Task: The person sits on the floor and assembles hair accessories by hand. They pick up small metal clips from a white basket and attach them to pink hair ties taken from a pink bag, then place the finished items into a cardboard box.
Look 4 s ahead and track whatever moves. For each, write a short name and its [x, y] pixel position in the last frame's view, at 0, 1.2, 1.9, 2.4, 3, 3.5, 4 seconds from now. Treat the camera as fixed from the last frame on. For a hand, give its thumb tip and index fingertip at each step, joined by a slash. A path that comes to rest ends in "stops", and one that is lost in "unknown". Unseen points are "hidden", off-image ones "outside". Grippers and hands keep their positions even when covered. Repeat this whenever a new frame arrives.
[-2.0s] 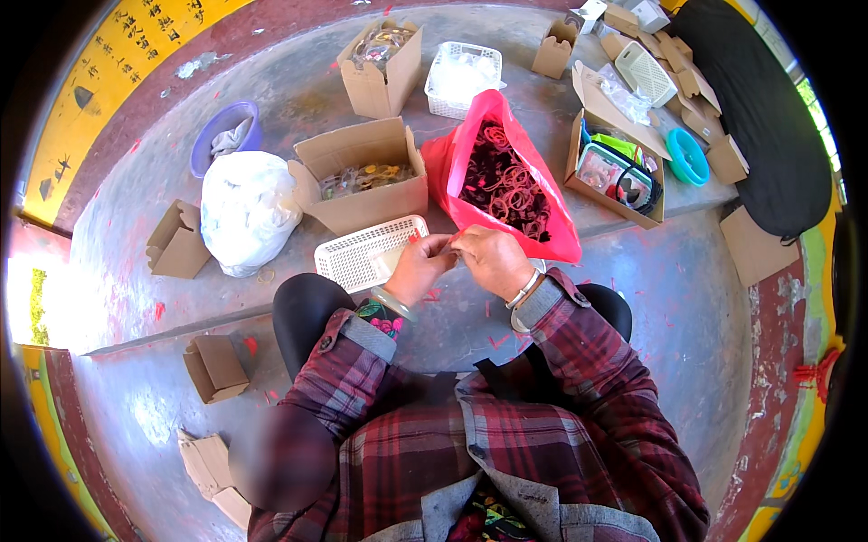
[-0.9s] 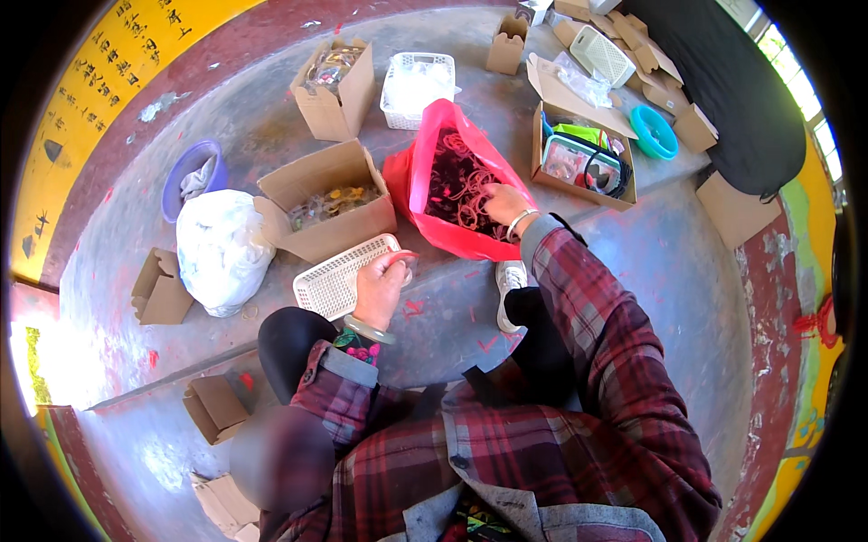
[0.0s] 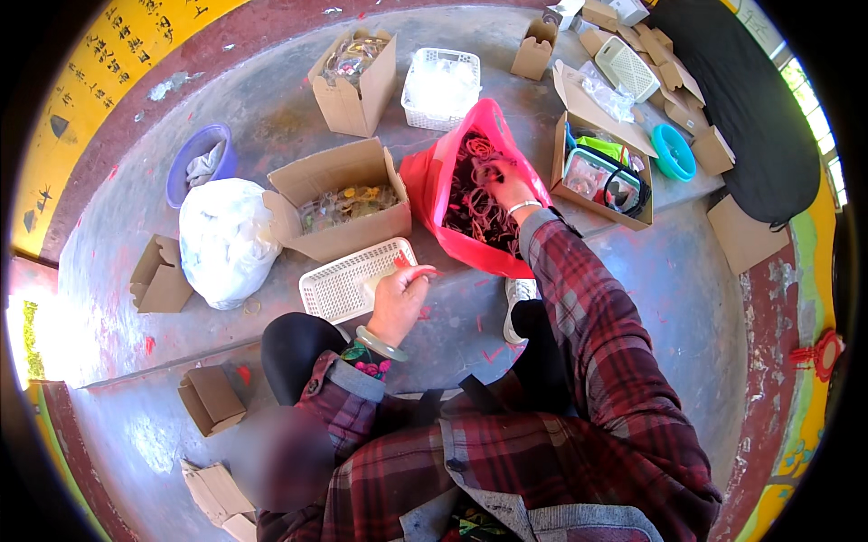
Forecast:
small bunch of dark hair ties: hidden hidden hidden hidden [498, 187] [493, 266] [465, 262]
right hand: [491, 185]/[488, 171] [466, 223]/[472, 216] [515, 185]/[512, 187] [482, 198]/[489, 194] [514, 172]/[501, 175] [501, 240]/[496, 247] [465, 244]/[456, 251]

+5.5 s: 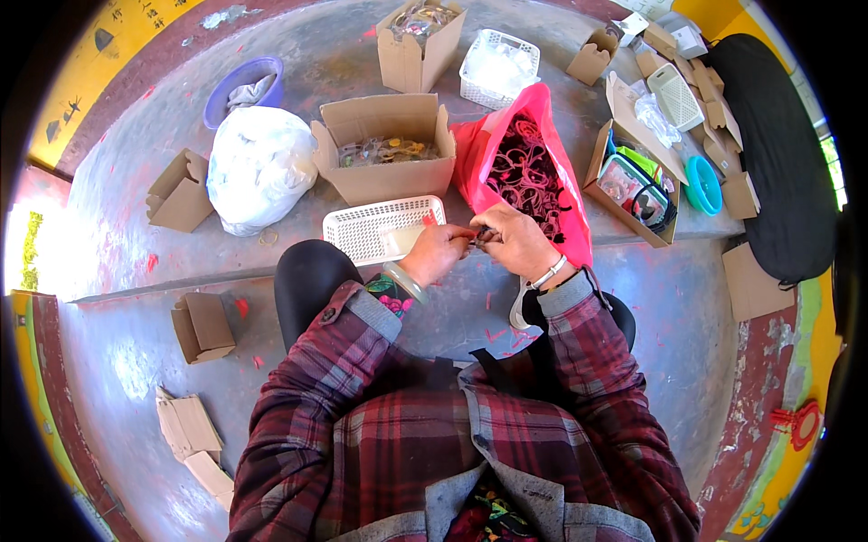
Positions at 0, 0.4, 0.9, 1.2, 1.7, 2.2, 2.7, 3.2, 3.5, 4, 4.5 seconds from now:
small bunch of dark hair ties: [484, 236] [485, 237] [489, 232] [477, 245] [470, 251] [473, 252] [475, 255] [472, 257] [471, 260] [468, 242] [470, 249]
left hand: [461, 241]/[471, 238] [472, 240]/[480, 239] [468, 230]/[480, 235] [471, 230]/[483, 238] [470, 229]/[486, 234] [470, 230]/[485, 240] [473, 231]/[488, 242] [475, 231]/[491, 239] [473, 231]/[490, 238] [458, 214]/[481, 218] [466, 221]/[486, 226]

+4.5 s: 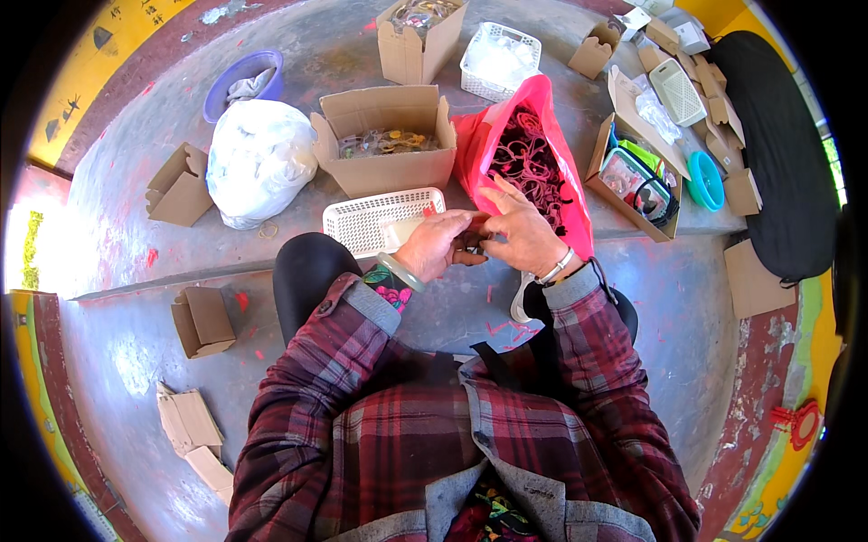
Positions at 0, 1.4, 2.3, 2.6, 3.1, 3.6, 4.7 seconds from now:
left hand: [467, 212]/[487, 218] [461, 206]/[481, 210] [460, 206]/[480, 211] [468, 215]/[486, 223] [452, 198]/[476, 199] [470, 211]/[484, 214] [456, 209]/[467, 209]
right hand: [489, 244]/[484, 231] [492, 234]/[481, 219] [490, 240]/[483, 227] [487, 251]/[483, 241] [478, 227]/[478, 214] [482, 215]/[479, 219] [497, 200]/[497, 198]

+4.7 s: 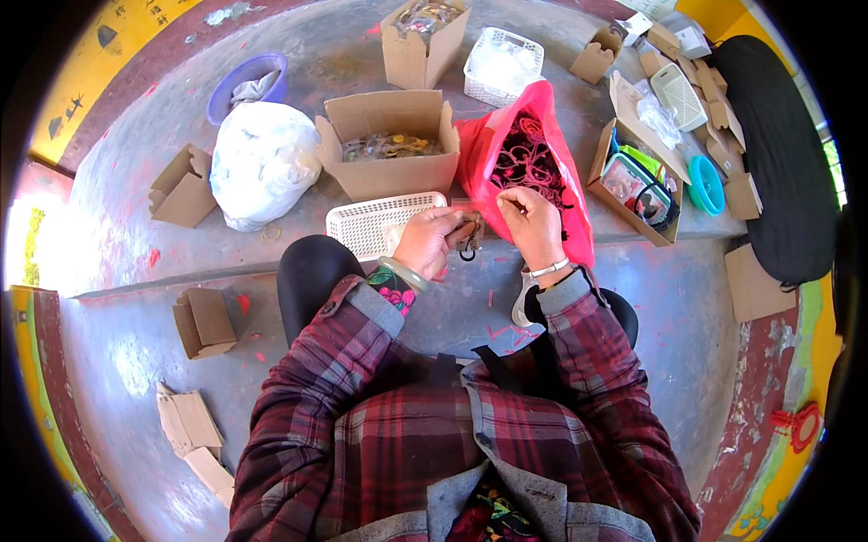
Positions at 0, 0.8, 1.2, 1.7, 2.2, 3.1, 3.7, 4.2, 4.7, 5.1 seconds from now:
small clear plastic bag: [469, 232] [472, 242] [472, 241] hidden hidden [477, 241] [477, 241] [493, 248] hidden hidden
small bunch of dark hair ties: [468, 240] [472, 246] hidden hidden hidden [475, 247] [475, 249] [488, 257] hidden hidden
left hand: [459, 213]/[471, 213] [474, 236]/[480, 230] [472, 238]/[477, 233] [469, 242]/[473, 245] [467, 243]/[472, 246] [474, 229]/[483, 227] [468, 219]/[485, 224] [487, 232]/[503, 232] [485, 231]/[493, 216] [486, 235]/[495, 217]
right hand: [500, 204]/[500, 203] [483, 227]/[486, 226] [483, 231]/[488, 234] [479, 242]/[484, 239] [479, 243]/[483, 240] [494, 222]/[493, 220] [595, 230]/[590, 226] [534, 256]/[523, 240] [526, 240]/[522, 236] [525, 239]/[521, 239]

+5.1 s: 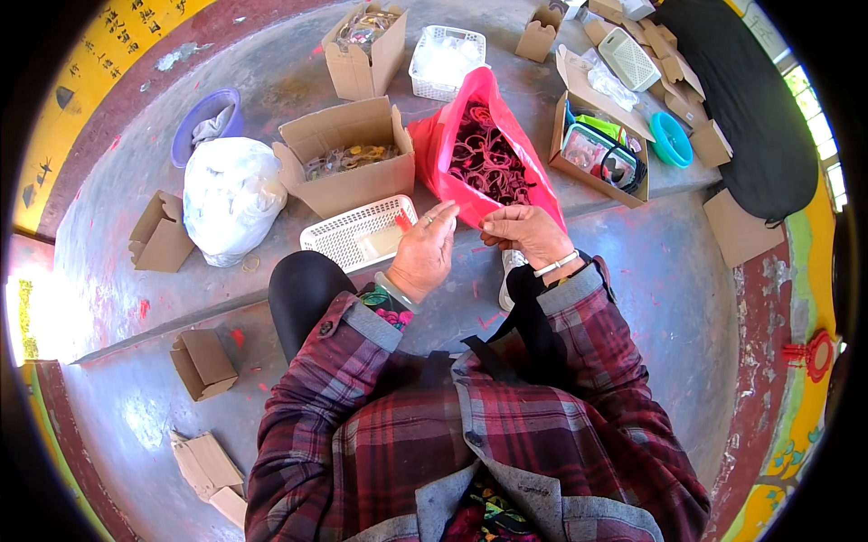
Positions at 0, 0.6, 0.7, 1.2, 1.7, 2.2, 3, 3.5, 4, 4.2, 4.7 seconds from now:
left hand: [451, 226]/[456, 207] [450, 223]/[454, 209] [450, 223]/[458, 214] [438, 219]/[450, 215] [444, 220]/[461, 221] [422, 208]/[441, 203] [434, 212]/[446, 211] stops
right hand: [490, 223]/[486, 224] [502, 222]/[501, 225] [513, 222]/[512, 225] [616, 330]/[619, 329] [625, 265]/[618, 275] [448, 214]/[443, 208] [457, 213]/[455, 209] [460, 211]/[451, 203] [461, 218]/[450, 211] [464, 220]/[449, 214] [448, 212]/[443, 206]

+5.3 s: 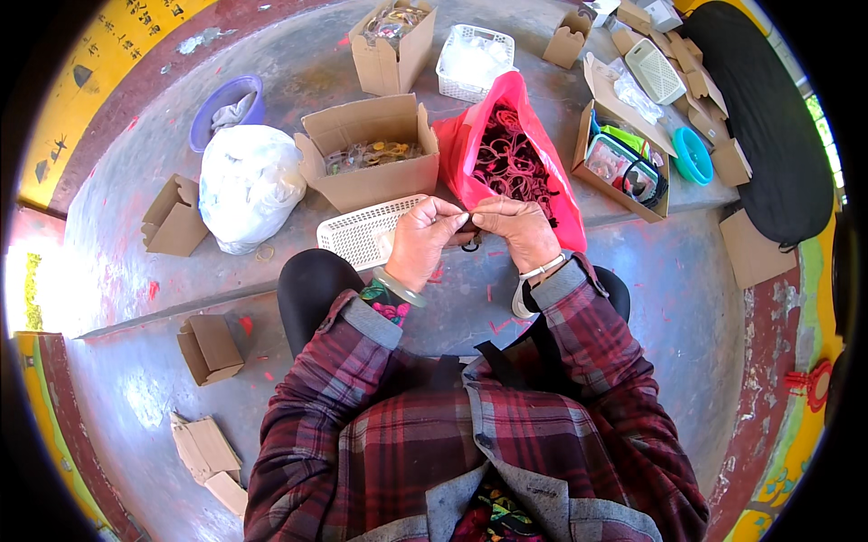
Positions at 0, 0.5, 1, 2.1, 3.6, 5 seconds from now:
left hand: [462, 216]/[461, 215] [457, 211]/[459, 213] [456, 211]/[459, 211] [465, 227]/[470, 228] [364, 133]/[366, 136] [402, 247]/[391, 227]
right hand: [479, 218]/[475, 212] [484, 213]/[480, 210] [489, 207]/[486, 207] [480, 223]/[478, 224] [495, 215]/[486, 214] [584, 171]/[579, 186]

